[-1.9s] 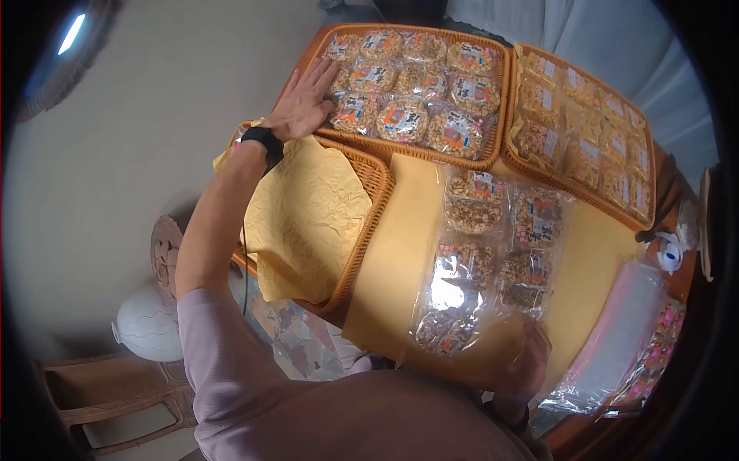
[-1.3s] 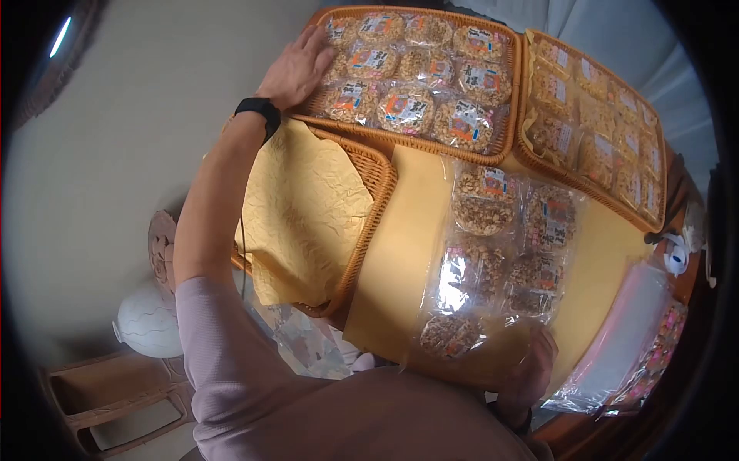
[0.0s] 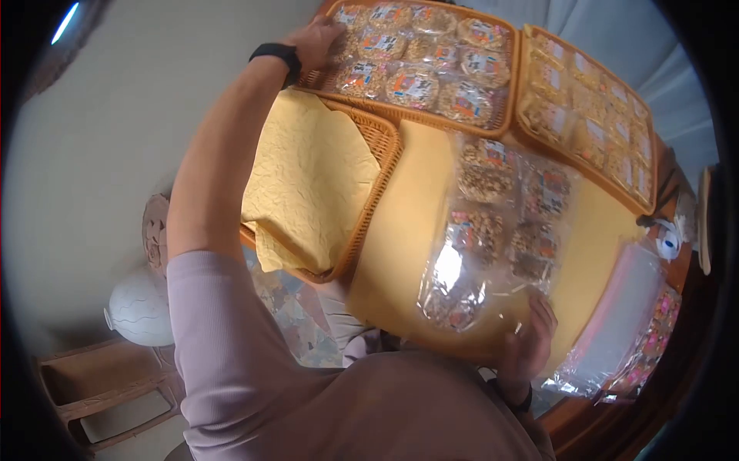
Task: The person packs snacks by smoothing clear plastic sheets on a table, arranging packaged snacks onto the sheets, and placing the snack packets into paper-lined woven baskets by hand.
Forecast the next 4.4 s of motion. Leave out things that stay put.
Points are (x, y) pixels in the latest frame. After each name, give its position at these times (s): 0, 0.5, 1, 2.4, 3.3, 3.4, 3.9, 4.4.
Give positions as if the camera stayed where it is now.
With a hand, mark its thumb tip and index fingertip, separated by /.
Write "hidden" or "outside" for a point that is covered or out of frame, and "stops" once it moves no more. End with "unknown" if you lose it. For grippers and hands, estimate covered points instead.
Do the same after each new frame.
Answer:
round wrapped grain snack packet: (451, 308) (451, 308) (450, 318) (323, 314) (313, 73) (311, 72) (320, 71) hidden
left hand: (332, 61)/(342, 26) (436, 371)/(454, 350) (485, 341)/(486, 308) (315, 342)/(303, 312) (302, 57)/(288, 53) (307, 60)/(295, 63) (307, 57)/(287, 58) (311, 58)/(296, 60)
right hand: (508, 333)/(531, 309) (509, 337)/(529, 323) (510, 333)/(525, 313) (505, 331)/(525, 305) (498, 342)/(511, 328) stops

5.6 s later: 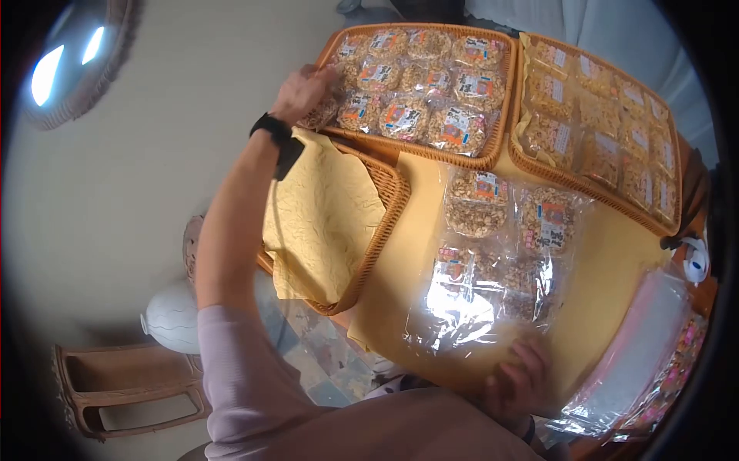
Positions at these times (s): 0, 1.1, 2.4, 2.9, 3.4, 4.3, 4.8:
left hand: (328, 68)/(319, 76) (319, 72)/(313, 69) (325, 117)/(328, 96) (323, 122)/(327, 96) (322, 120)/(326, 95) (312, 111)/(319, 104) (308, 107)/(317, 105)
right hand: (490, 379)/(506, 366) (492, 378)/(502, 367) (494, 373)/(502, 360) (491, 372)/(502, 362) (493, 391)/(510, 379) (328, 119)/(345, 108) (330, 120)/(350, 104)

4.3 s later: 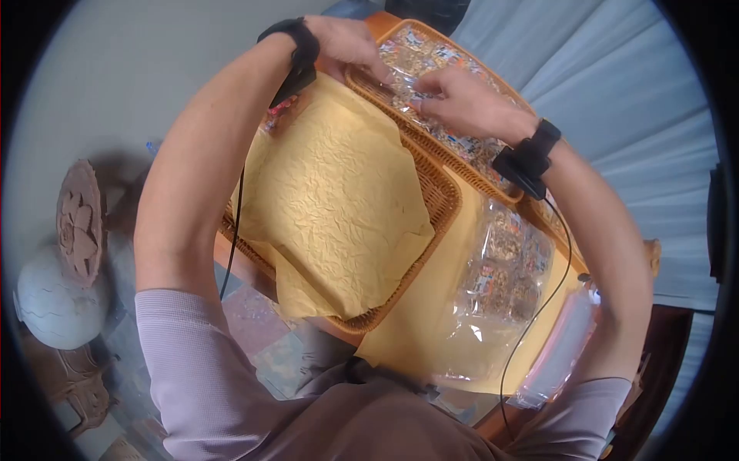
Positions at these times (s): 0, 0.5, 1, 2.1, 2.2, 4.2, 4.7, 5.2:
left hand: (391, 82)/(376, 75) (380, 74)/(372, 74) (381, 71)/(372, 71) (369, 99)/(366, 83) (364, 97)/(362, 83) unknown
right hand: (419, 105)/(425, 102) (390, 100)/(412, 96) (393, 96)/(411, 95) (406, 92)/(409, 97) (403, 90)/(412, 101) unknown

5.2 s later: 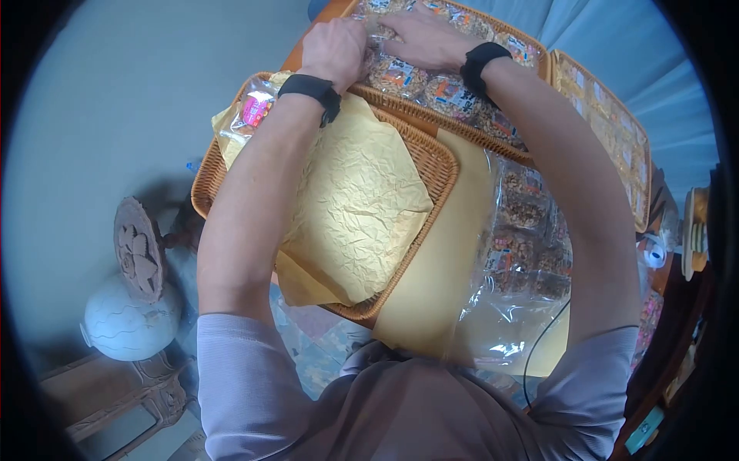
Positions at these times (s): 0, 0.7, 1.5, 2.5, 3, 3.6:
left hand: (362, 42)/(347, 37) (356, 44)/(342, 30) (353, 8)/outside (406, 61)/(408, 15) (443, 78)/(414, 22) (450, 77)/(433, 22)
right hand: (391, 43)/(376, 22) (384, 28)/(389, 32) (412, 38)/(387, 23) (422, 67)/(433, 12) (458, 106)/(469, 41) (473, 107)/(478, 40)

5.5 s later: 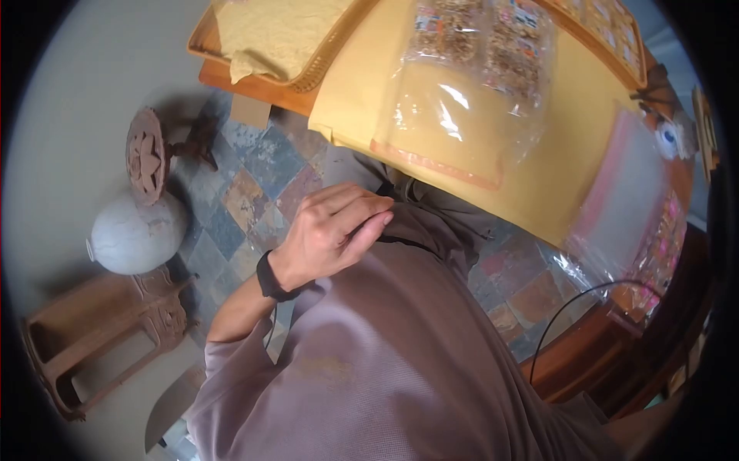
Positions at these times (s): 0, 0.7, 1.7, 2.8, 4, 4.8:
round wrapped grain snack packet: (513, 60) (513, 60) hidden (474, 175) (460, 201) outside
large clear plastic snack bag: (468, 81) (468, 81) (477, 60) (450, 87) (456, 89) (456, 82)
left hand: (385, 217)/(383, 205) (418, 208)/(421, 195) (493, 106)/(517, 56) (435, 189)/(474, 157) (425, 203)/(442, 149) outside

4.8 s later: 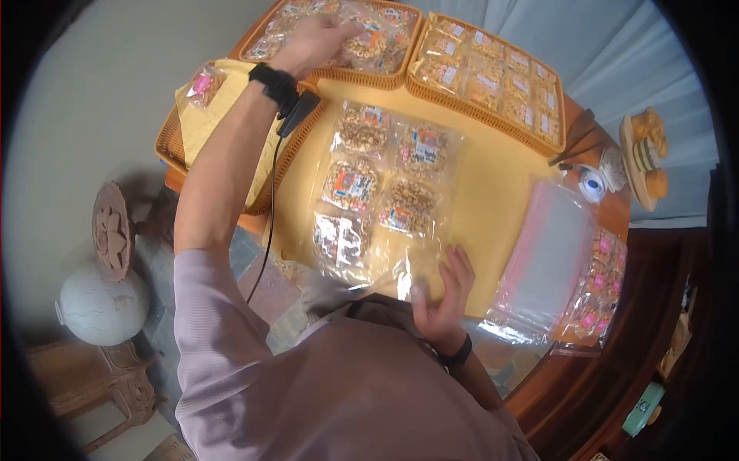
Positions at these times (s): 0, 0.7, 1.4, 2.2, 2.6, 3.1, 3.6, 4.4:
round wrapped grain snack packet: (361, 29) (400, 17) hidden hidden hidden (396, 14) stops
round wrapped grain snack packet: (341, 239) (341, 239) (341, 239) (335, 234) (339, 262) (296, 145) (387, 27) (387, 34)
left hand: (360, 34)/(347, 35) (375, 23)/(385, 0) (329, 361)/(355, 343) (370, 250)/(355, 216) (371, 287)/(369, 248) (270, 121)/(317, 112) (370, 12)/(363, 22) (361, 45)/(371, 39)
right hand: (416, 285)/(440, 262) (414, 281)/(434, 260) (402, 283)/(446, 243) (427, 269)/(419, 241) (405, 252)/(417, 219) (401, 257)/(408, 224) (405, 262)/(408, 228) unknown

